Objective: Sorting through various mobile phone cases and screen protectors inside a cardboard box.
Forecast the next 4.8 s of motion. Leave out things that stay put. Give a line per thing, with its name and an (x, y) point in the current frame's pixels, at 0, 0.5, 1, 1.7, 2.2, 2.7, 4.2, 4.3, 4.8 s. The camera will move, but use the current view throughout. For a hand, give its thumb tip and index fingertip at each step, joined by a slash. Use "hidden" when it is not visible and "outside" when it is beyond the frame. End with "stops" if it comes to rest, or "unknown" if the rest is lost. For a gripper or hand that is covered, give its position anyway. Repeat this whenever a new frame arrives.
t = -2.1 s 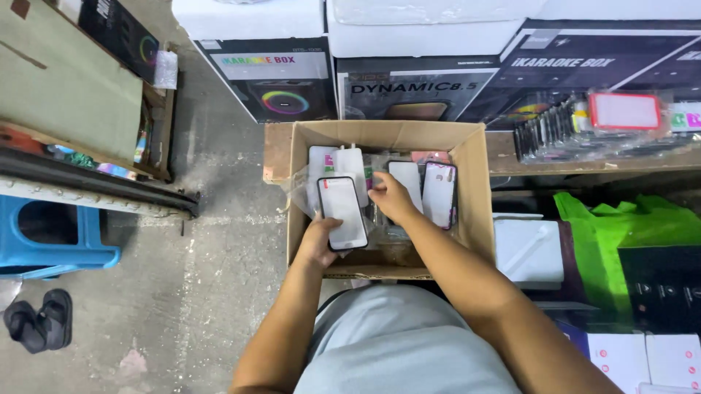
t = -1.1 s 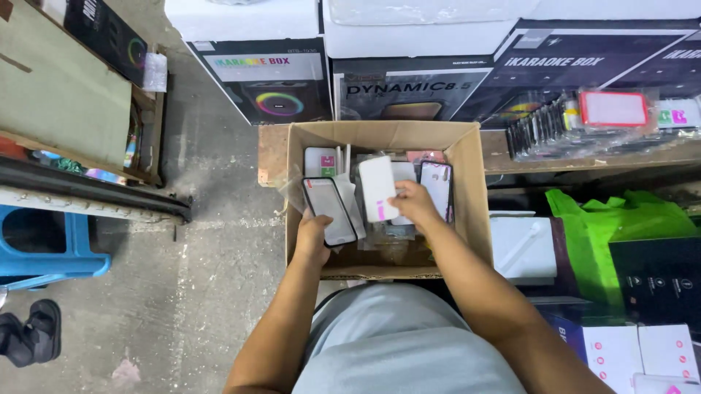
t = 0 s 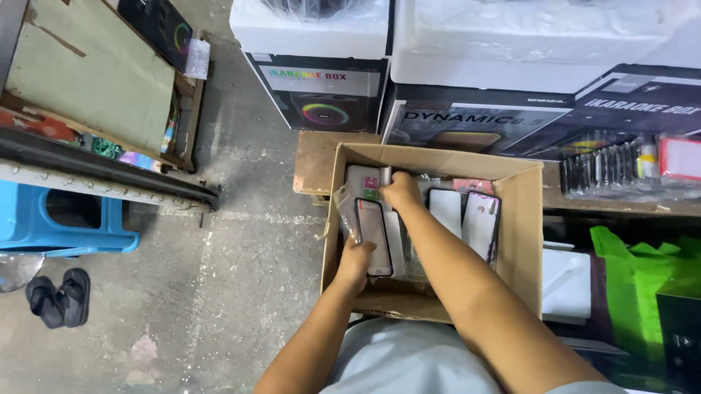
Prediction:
black-rimmed phone case: (373, 236) (372, 240) (380, 236) (402, 228) (406, 232) (406, 231) (365, 225) (360, 227) (362, 241)
clear plastic sleeve: (348, 213) (344, 212) (352, 207) (379, 191) (379, 192) (376, 193) (324, 209) (321, 209) (334, 220)
bunch of white phone-shaped inserts: (386, 176) (408, 190) (472, 218) (485, 229) (479, 214) stops
pink and green wipe packet: hidden hidden hidden (463, 218) (459, 225) (461, 220) (366, 227) (363, 228) (363, 243)
left hand: (373, 245)/(375, 230) (369, 247)/(371, 230) (381, 243)/(381, 227) (400, 234)/(402, 213) (403, 241)/(404, 219) (403, 242)/(403, 220) (360, 229)/(360, 216) (356, 230)/(356, 218) (358, 244)/(360, 233)
right hand: (378, 188)/(389, 185) (418, 182)/(426, 172) (493, 206)/(492, 199) (506, 218)/(510, 199) (458, 233)/(464, 217) (459, 221)/(466, 216) (434, 230)/(446, 205) (415, 224)/(424, 200) (373, 186)/(384, 168)

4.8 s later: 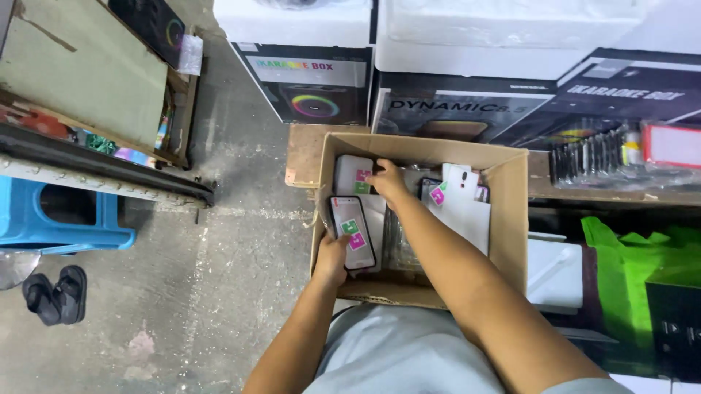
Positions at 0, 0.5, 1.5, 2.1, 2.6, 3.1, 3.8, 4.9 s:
black-rimmed phone case: (353, 232) (358, 228) (407, 216) (420, 219) (427, 229) (423, 233) (402, 220) (433, 195)
clear plastic sleeve: (325, 211) (329, 202) (377, 178) (392, 184) (410, 185) (419, 182) (378, 182) (399, 160)
screen protector with pink and green stickers: (354, 176) (368, 163) (456, 235) (475, 235) (444, 241) (441, 242) hidden hidden
pink and green wipe packet: (354, 234) (360, 231) (406, 216) (419, 224) hidden hidden hidden hidden
left hand: (349, 235)/(351, 224) (355, 232)/(358, 221) (404, 218)/(405, 201) (415, 220)/(420, 209) (432, 239)/(428, 223) (430, 244)/(425, 224) (404, 227)/(401, 211) (410, 201)/(421, 192)
right hand: (365, 178)/(376, 160) (381, 166)/(386, 157) (464, 234)/(463, 225) (477, 211)/(484, 197) (440, 214)/(452, 209) (429, 226)/(439, 205) (416, 230)/(423, 212) (446, 221)/(448, 202)

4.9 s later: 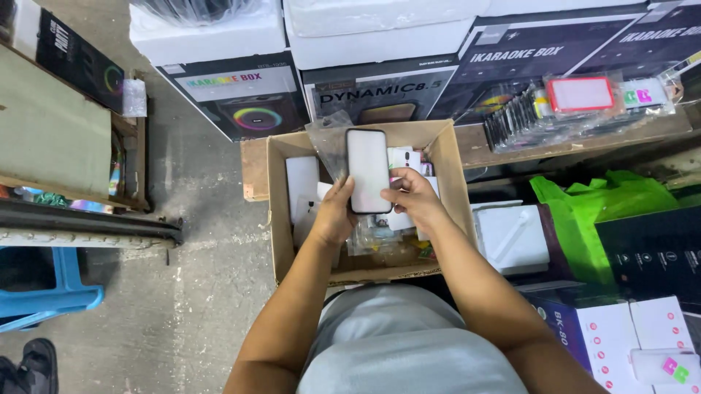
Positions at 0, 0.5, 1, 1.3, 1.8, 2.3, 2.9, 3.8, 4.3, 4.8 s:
black-rimmed phone case: (369, 171) (392, 171) (378, 190) (375, 211) (367, 189) (370, 199) (380, 163) (378, 169) (376, 181) (364, 180)
clear plastic sleeve: (332, 144) (336, 157) (341, 146) (334, 149) (310, 137) (304, 140) (313, 125) (275, 129) (292, 140) (328, 138)
left hand: (349, 179)/(360, 171) (339, 175)/(348, 161) (360, 195)/(363, 181) (357, 179)/(358, 178) (349, 176)/(348, 171) (340, 166)/(340, 162) (351, 165)/(347, 157) (319, 142)/(321, 134) (335, 151)/(342, 138) (356, 169)/(361, 165)
right hand: (385, 191)/(385, 174) (413, 180)/(411, 165) (398, 191)/(395, 180) (397, 201)/(392, 190) (390, 196)/(384, 176) (393, 201)/(389, 186) (402, 172)/(399, 157) (399, 171)/(399, 159) (395, 179)/(393, 164) (384, 181)/(398, 151)

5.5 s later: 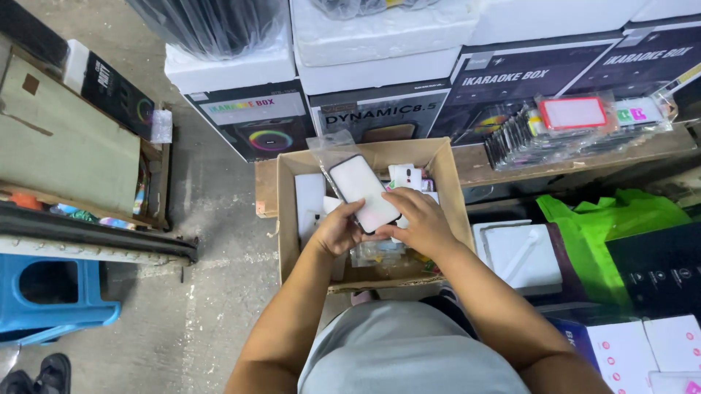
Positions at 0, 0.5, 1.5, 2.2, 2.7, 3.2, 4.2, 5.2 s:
black-rimmed phone case: (364, 193) (406, 184) (433, 161) (445, 159) (459, 189) (454, 188) (451, 180) (509, 158)
clear plastic sleeve: (350, 175) (400, 173) (429, 154) (441, 153) (459, 188) (456, 184) (450, 179) (508, 149)
left hand: (361, 200)/(377, 199) (401, 187)/(412, 184) (452, 192)/(437, 163) (457, 213)/(450, 157) (447, 186)/(455, 181) (446, 197)/(441, 188) (457, 196)/(446, 195) (508, 189)/(496, 207)
right hand: (380, 234)/(384, 195) (427, 225)/(435, 201) (483, 219)/(481, 201) (499, 199)/(504, 189) (494, 185)/(494, 183) (482, 194)/(480, 186) (490, 177)/(486, 184) (526, 187)/(554, 154)

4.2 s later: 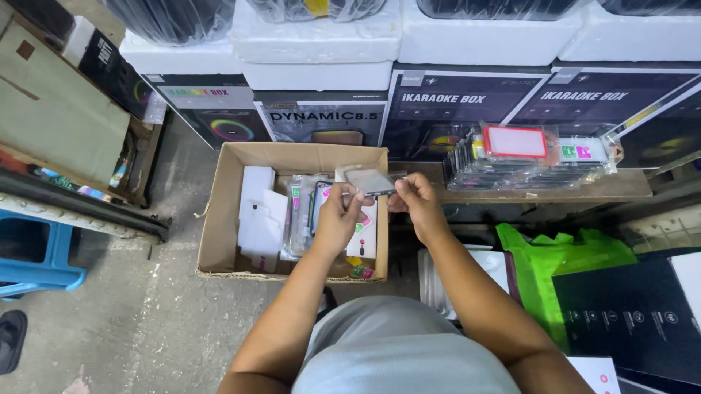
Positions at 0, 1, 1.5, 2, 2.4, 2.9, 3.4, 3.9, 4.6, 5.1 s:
black-rimmed phone case: (370, 182) (432, 165) (499, 180) (536, 158) (514, 143) (509, 146) (499, 147) stops
clear plastic sleeve: (370, 181) (432, 157) (504, 178) (542, 158) (520, 142) (516, 145) (504, 147) stops
white inserts with pink and green sticker: hidden (369, 218) (369, 218) (369, 218) (369, 218) (369, 218) (369, 218) (369, 218) (343, 238) (347, 224)
left hand: (363, 195)/(355, 193) (415, 194)/(402, 211) (450, 182)/(450, 182) (488, 172)/(483, 138) (482, 167)/(480, 127) (485, 160)/(470, 134) (474, 155)/(461, 137) (433, 173)/(427, 151) (310, 240)/(301, 229) (306, 238)/(293, 214)
right hand: (399, 181)/(398, 188) (430, 194)/(460, 166) (492, 203)/(496, 207) (525, 176)/(527, 176) (499, 165)/(499, 165) (495, 158)/(501, 175) (523, 166)/(545, 152) (487, 169)/(508, 153) (329, 236)/(331, 219) (335, 258)/(337, 232)

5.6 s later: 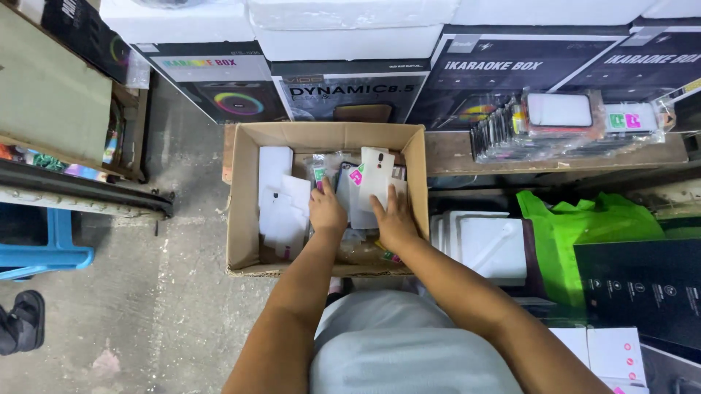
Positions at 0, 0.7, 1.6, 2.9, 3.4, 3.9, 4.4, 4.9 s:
purple-edged phone case: hidden (382, 184) (382, 184) (381, 182) (330, 196) stops
white inserts with pink and green sticker: (395, 195) (375, 185) (344, 187) (337, 196) (316, 208) (300, 212) (356, 208) (363, 210)
clear plastic packaging bag: hidden hidden hidden (406, 172) (389, 183) (393, 184) (397, 179) (400, 162)
left hand: (333, 205)/(322, 177) (320, 204)/(304, 185) (344, 194)/(342, 185) (340, 191)/(340, 184) (311, 202)/(322, 196) (297, 205)/(307, 198) (356, 198)/(366, 194) (364, 203)/(367, 195)
right hand: (388, 224)/(372, 195) (385, 218)/(366, 183) (368, 217)/(363, 198) (398, 200)/(410, 170) (382, 214)/(385, 194) (399, 225)/(394, 215) (397, 221)/(393, 209) (392, 192)/(413, 169)

